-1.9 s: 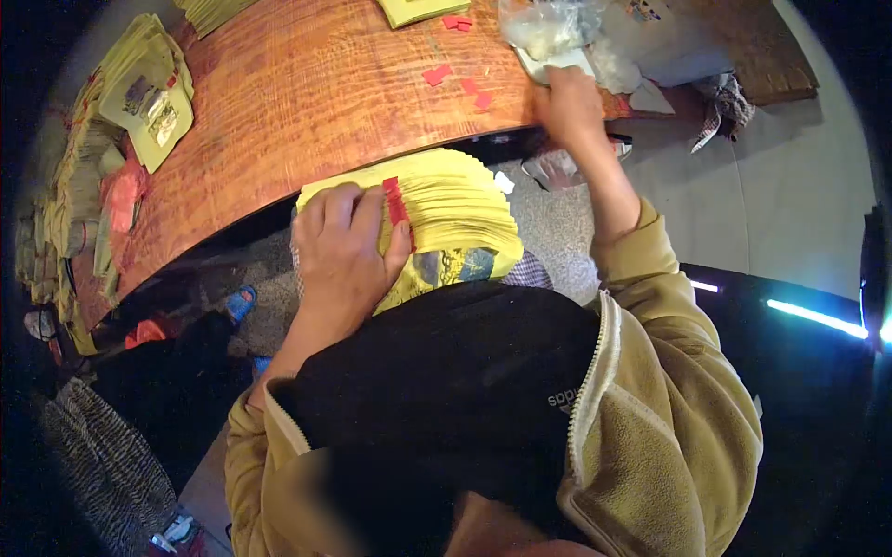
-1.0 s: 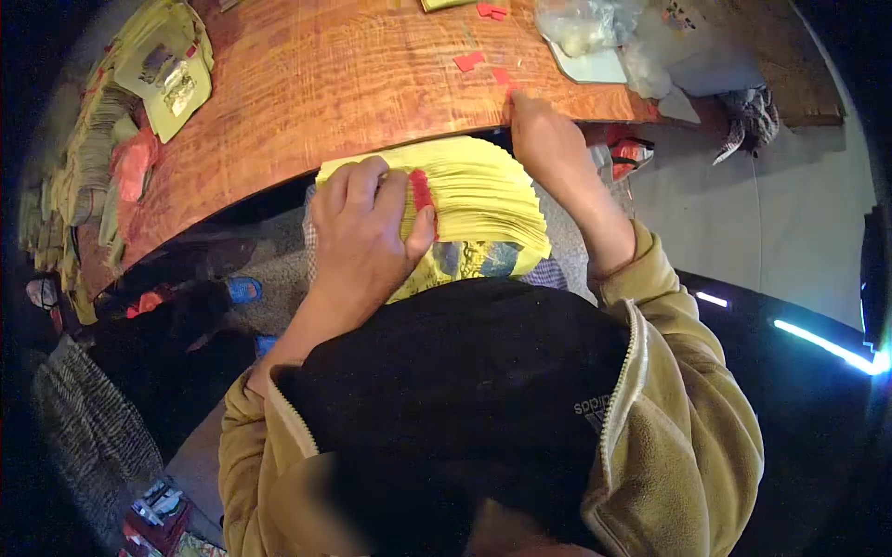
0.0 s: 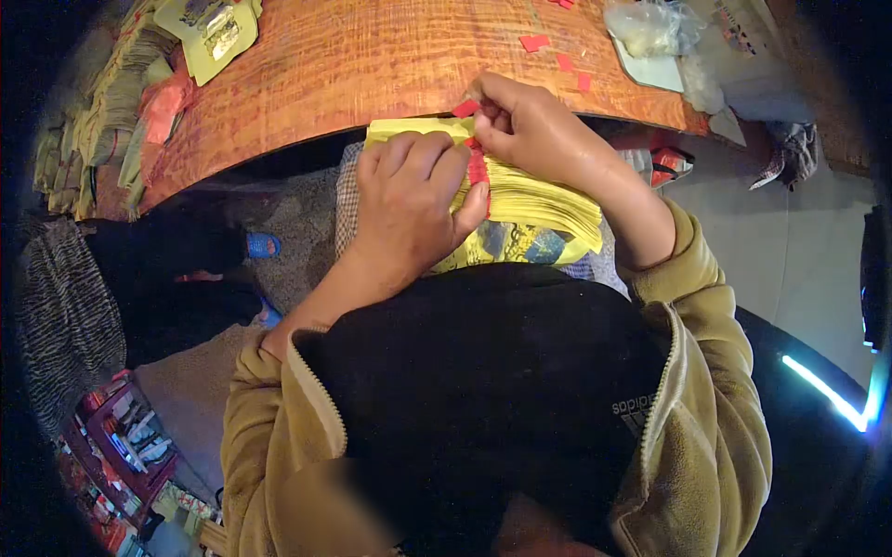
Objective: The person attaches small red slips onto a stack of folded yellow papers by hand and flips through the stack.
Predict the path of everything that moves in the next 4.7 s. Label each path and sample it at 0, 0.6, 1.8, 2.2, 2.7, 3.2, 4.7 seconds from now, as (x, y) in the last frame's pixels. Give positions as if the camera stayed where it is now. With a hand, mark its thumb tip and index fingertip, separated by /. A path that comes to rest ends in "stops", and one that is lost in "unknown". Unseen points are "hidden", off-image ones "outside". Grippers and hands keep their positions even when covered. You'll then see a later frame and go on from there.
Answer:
small red slip: (466, 107) (469, 141) (490, 148) (488, 147) hidden hidden hidden
small red slip: hidden hidden hidden hidden (581, 71) (474, 142) (483, 144)
right hand: (473, 125)/(477, 110) (474, 138)/(485, 130) (588, 85)/(592, 78) (591, 73)/(602, 72) (577, 76)/(588, 72) (480, 139)/(492, 128) (576, 98)/(579, 91)

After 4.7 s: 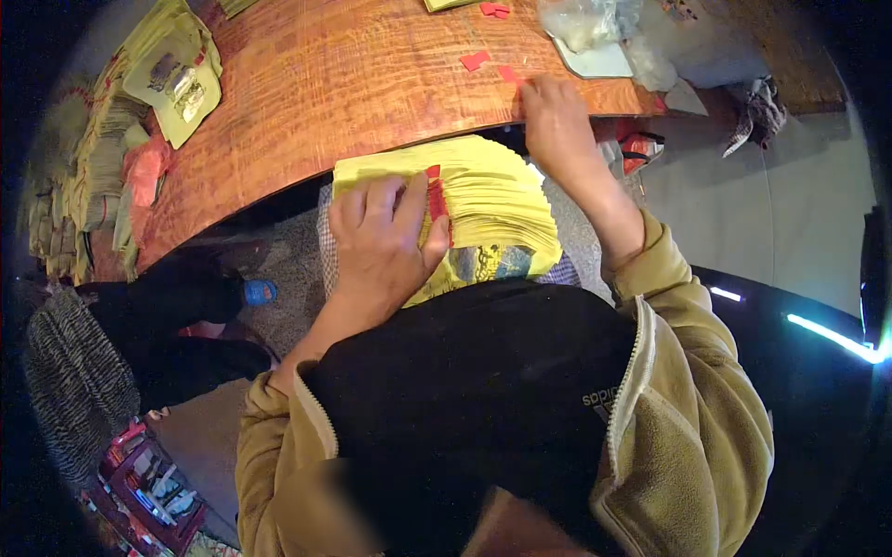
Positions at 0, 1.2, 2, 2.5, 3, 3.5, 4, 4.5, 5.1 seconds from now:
small red slip: hidden (445, 137) (429, 168) hidden hidden hidden hidden hidden hidden
small red slip: hidden hidden hidden hidden hidden hidden hidden (498, 74) (428, 167)
left hand: (440, 225)/(424, 184) (436, 219)/(423, 182) (439, 216)/(429, 182) (434, 216)/(422, 187) (437, 213)/(428, 181) (434, 216)/(421, 174) (433, 212)/(417, 176) stops
right hand: (522, 107)/(524, 99) (445, 145)/(460, 147) (449, 164)/(440, 143) (510, 84)/(508, 66) (426, 167)/(437, 158) (492, 90)/(480, 68) (500, 77)/(508, 68) (500, 80)/(507, 82) (431, 156)/(437, 138)

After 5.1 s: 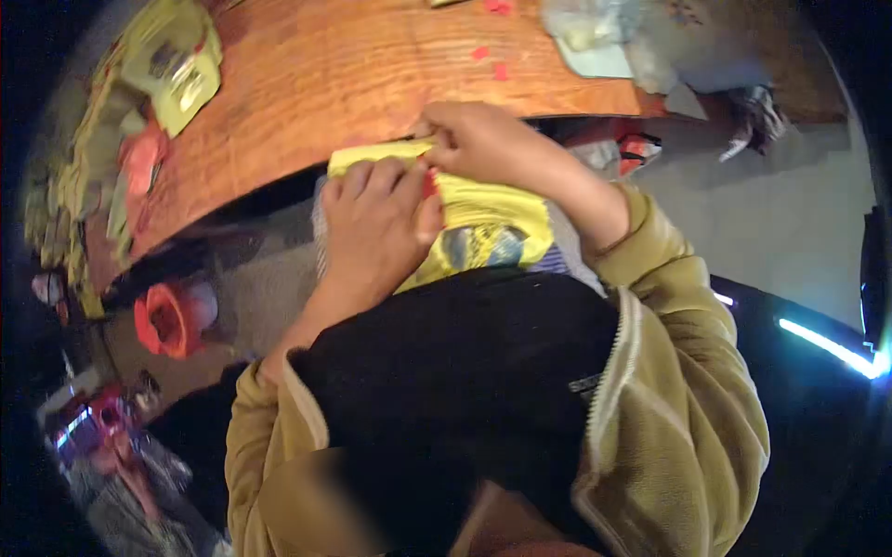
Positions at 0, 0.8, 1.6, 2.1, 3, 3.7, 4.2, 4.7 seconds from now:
small red slip: hidden hidden (500, 71) (425, 157) (425, 167) hidden hidden hidden
left hand: (432, 200)/(426, 169) (429, 206)/(425, 175) (433, 205)/(425, 178) (433, 209)/(417, 191) (429, 204)/(417, 173) stops
right hand: (429, 150)/(435, 133) (599, 75)/(599, 64) (510, 72)/(514, 66) (424, 158)/(443, 152) (510, 81)/(507, 62) (420, 159)/(435, 149) (502, 80)/(504, 75) (445, 137)/(453, 130)

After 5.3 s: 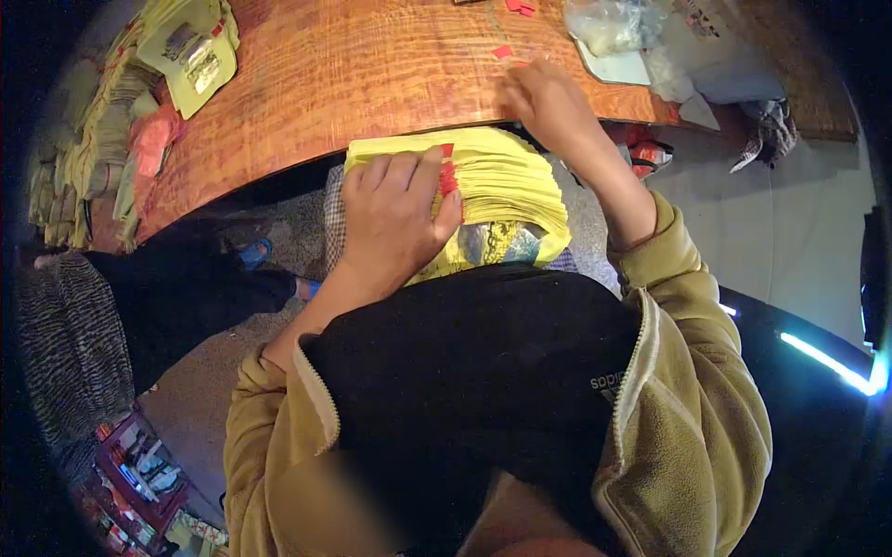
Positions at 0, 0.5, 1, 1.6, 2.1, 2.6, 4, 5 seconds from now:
small red slip: hidden (540, 74) (506, 102) (447, 153) hidden hidden hidden hidden
small red slip: hidden hidden hidden hidden (466, 123) (442, 149) hidden hidden
small red slip: hidden hidden (539, 79) (539, 79) (539, 79) (539, 79) (440, 150) hidden
right hand: (508, 90)/(510, 71) (547, 83)/(546, 72) (445, 154)/(456, 150) (536, 91)/(539, 79) (470, 129)/(479, 127) (479, 130)/(478, 114) (443, 147)/(455, 139) (530, 76)/(535, 63)

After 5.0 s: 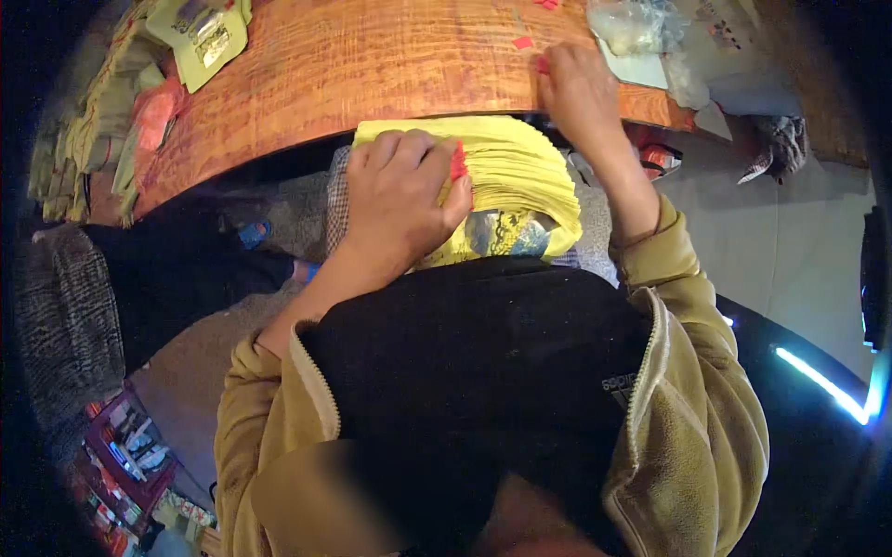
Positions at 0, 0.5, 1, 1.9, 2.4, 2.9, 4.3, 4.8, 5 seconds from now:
small red slip: hidden (544, 62) (453, 134) (459, 148) hidden hidden hidden hidden hidden
small red slip: hidden hidden hidden (507, 75) (475, 108) (453, 135) hidden hidden hidden
small red slip: hidden hidden hidden hidden hidden hidden (541, 62) (457, 136) (460, 142)
left hand: (458, 182)/(456, 148) (460, 183)/(455, 151) (461, 185)/(451, 156) (457, 184)/(448, 153) (460, 183)/(455, 159) (462, 180)/(454, 151) (462, 183)/(458, 155) (461, 185)/(444, 163) (469, 200)/(455, 177)
right hand: (550, 69)/(556, 56) (548, 63)/(556, 62) (458, 133)/(470, 124) (515, 78)/(528, 77) (476, 110)/(485, 115) (464, 131)/(465, 117) (546, 65)/(544, 52) (455, 141)/(467, 132) (461, 140)/(468, 122)

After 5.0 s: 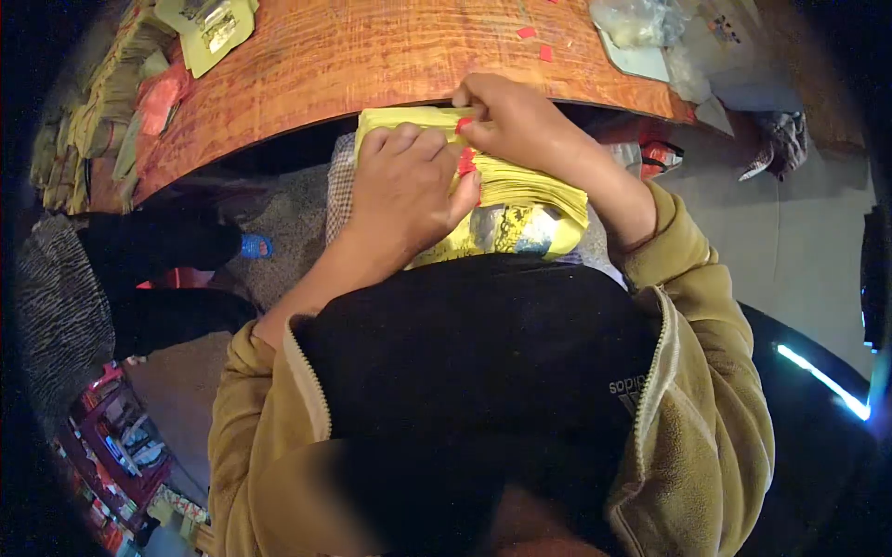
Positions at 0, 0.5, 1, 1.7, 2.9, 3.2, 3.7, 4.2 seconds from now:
small red slip: hidden hidden (493, 92) (461, 120) hidden hidden hidden hidden
small red slip: hidden hidden hidden hidden hidden hidden (489, 83) (463, 116)
left hand: (472, 179)/(459, 157) (469, 169)/(453, 132) (472, 166)/(460, 134) (464, 170)/(455, 132) (470, 163)/(459, 132) (467, 164)/(455, 126) (465, 161)/(457, 135) (467, 164)/(452, 133)
right hand: (465, 122)/(472, 105) (544, 61)/(549, 58) (493, 93)/(497, 94) (481, 102)/(494, 95) (464, 115)/(476, 107) (551, 67)/(549, 50) (497, 81)/(505, 78) (480, 100)/(490, 91)

